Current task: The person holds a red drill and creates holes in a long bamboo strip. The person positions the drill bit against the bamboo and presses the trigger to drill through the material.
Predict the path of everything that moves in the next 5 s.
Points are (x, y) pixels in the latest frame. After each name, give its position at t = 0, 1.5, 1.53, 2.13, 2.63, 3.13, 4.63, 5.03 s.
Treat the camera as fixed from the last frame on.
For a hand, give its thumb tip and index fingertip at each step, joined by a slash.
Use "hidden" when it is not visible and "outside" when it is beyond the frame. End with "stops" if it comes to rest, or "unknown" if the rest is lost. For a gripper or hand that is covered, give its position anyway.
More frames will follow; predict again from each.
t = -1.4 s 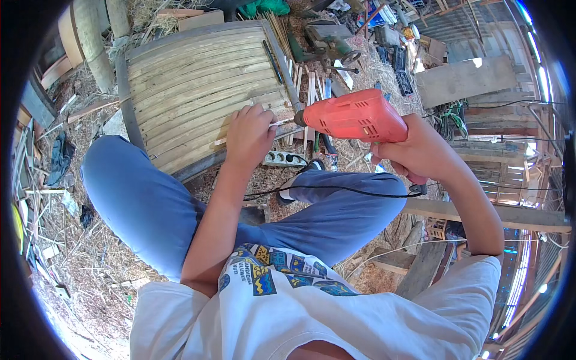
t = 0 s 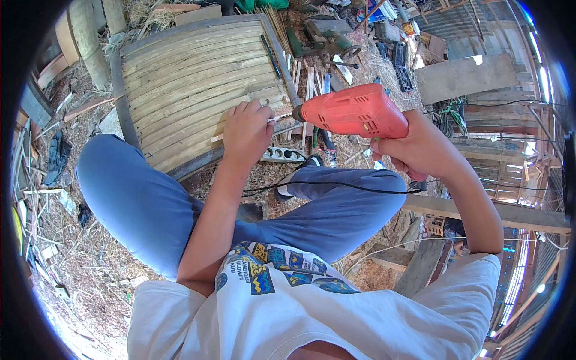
red electric drill: (358, 112) (360, 113) (360, 112) (359, 104) (355, 94) stops
right hand: (378, 146)/(382, 149) (379, 145)/(382, 151) (379, 144)/(382, 151) (383, 136)/(389, 141) (382, 123)/(386, 117) (384, 126)/(385, 127) (382, 126)/(389, 134) (380, 127)/(383, 120)

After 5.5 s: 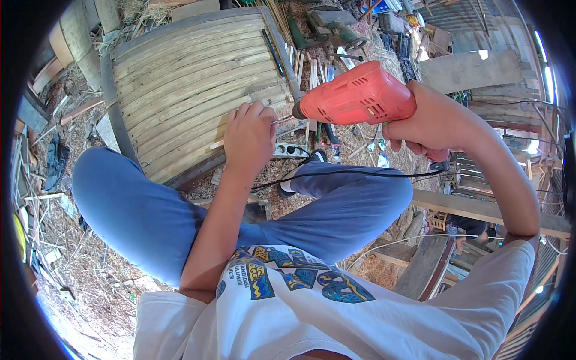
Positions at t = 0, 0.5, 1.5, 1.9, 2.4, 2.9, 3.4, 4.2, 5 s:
red electric drill: (361, 96) (362, 98) (358, 95) (358, 95) (359, 97) (358, 96) (357, 98) (357, 97) (409, 89)
right hand: (390, 134)/(396, 118) (391, 135)/(399, 118) (391, 133)/(396, 118) (391, 133)/(396, 117) (390, 130)/(398, 119) (388, 131)/(395, 111) (386, 129)/(396, 126) (387, 128)/(395, 124) (423, 129)/(420, 129)

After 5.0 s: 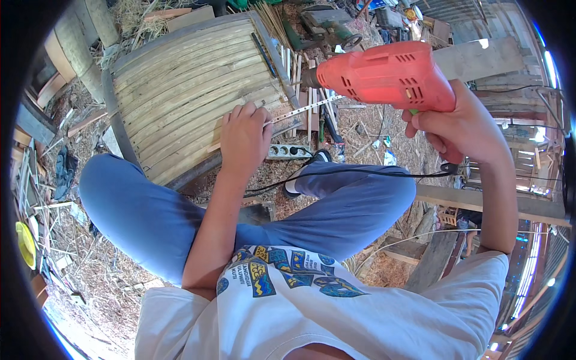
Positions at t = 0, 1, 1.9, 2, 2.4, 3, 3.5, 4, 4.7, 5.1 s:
red electric drill: (394, 76) (357, 112) (384, 85) (390, 86) (402, 105) (388, 123) (384, 124) stops
long bamboo strip with holes: (282, 117) (270, 121) (275, 114) (270, 111) (269, 102) (288, 107) (286, 103) (288, 101) (278, 102) (278, 102)
left hand: (268, 126)/(265, 119) (260, 126)/(260, 118) (245, 120)/(248, 110) (239, 119)/(241, 109) (235, 104)/(241, 94) (238, 122)/(276, 103) (240, 117)/(262, 103) (244, 111)/(259, 102) (237, 120)/(255, 105) (238, 122)/(258, 105)
right hand: (413, 117)/(411, 117) (385, 153)/(384, 150) (378, 118)/(372, 107) (382, 115)/(375, 106) (394, 125)/(387, 117) (382, 143)/(376, 137) (379, 145)/(372, 138) (377, 146)/(371, 138) (377, 147)/(370, 141) (377, 148)/(371, 143)

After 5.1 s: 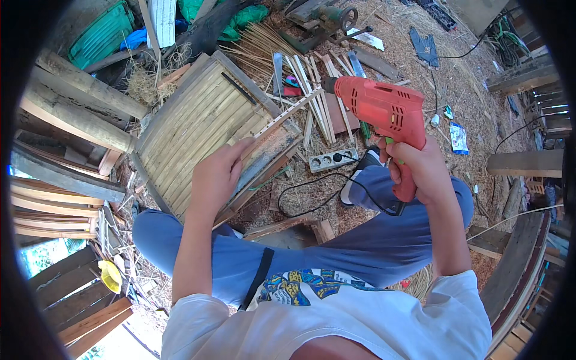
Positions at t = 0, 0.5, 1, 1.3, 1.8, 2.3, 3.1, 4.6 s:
red electric drill: (389, 110) (389, 111) (389, 112) (390, 112) (389, 111) (377, 110) (349, 137) (350, 137)
long bamboo strip with holes: (270, 127) (271, 130) (270, 132) (269, 131) (278, 129) (275, 135) (281, 133) (280, 134)
left hand: (237, 160)/(249, 138) (242, 161)/(252, 142) (243, 157)/(247, 144) (243, 158)/(244, 146) (254, 153)/(253, 145) (265, 153)/(259, 146) (274, 147)/(268, 142) (274, 147)/(268, 142)

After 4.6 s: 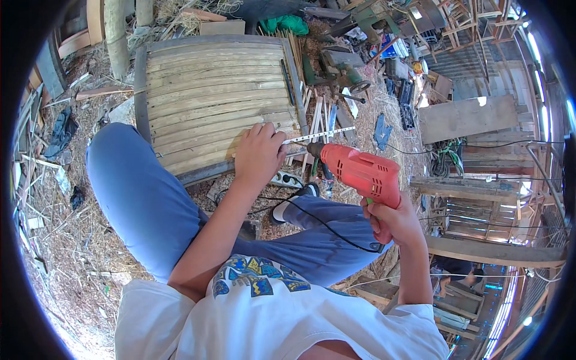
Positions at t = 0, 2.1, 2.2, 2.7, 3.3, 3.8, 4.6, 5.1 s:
red electric drill: (365, 173) (368, 156) (368, 156) (368, 157) (365, 160) (366, 150) (365, 155) (363, 156)
right hand: (369, 206)/(365, 201) (379, 183)/(391, 176) (378, 183)/(390, 176) (377, 186)/(387, 178) (373, 188)/(379, 191) (378, 178)/(392, 173) (378, 179)/(391, 169) (377, 178)/(387, 171)

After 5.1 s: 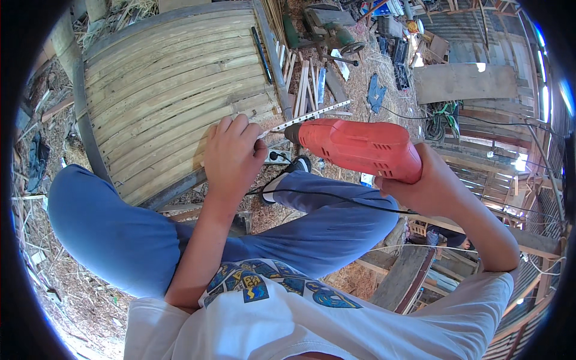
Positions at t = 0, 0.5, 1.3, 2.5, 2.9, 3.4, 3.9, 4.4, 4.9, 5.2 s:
red electric drill: (363, 148) (362, 149) (359, 149) (358, 149) (358, 148) (360, 137) (386, 151) (366, 155) (358, 153) (357, 152)
long bamboo strip with holes: (281, 126) (280, 127) (280, 127) (279, 127) (278, 127) (270, 129) (273, 127) (268, 128) stops
right hand: (380, 181)/(391, 166) (378, 182)/(390, 168) (372, 185)/(393, 153) (379, 180)/(386, 169) (380, 177)/(389, 166) (377, 186)/(386, 173) (401, 193)/(405, 193) (379, 197)/(384, 196) (371, 193)/(376, 193) (371, 192)/(376, 192)

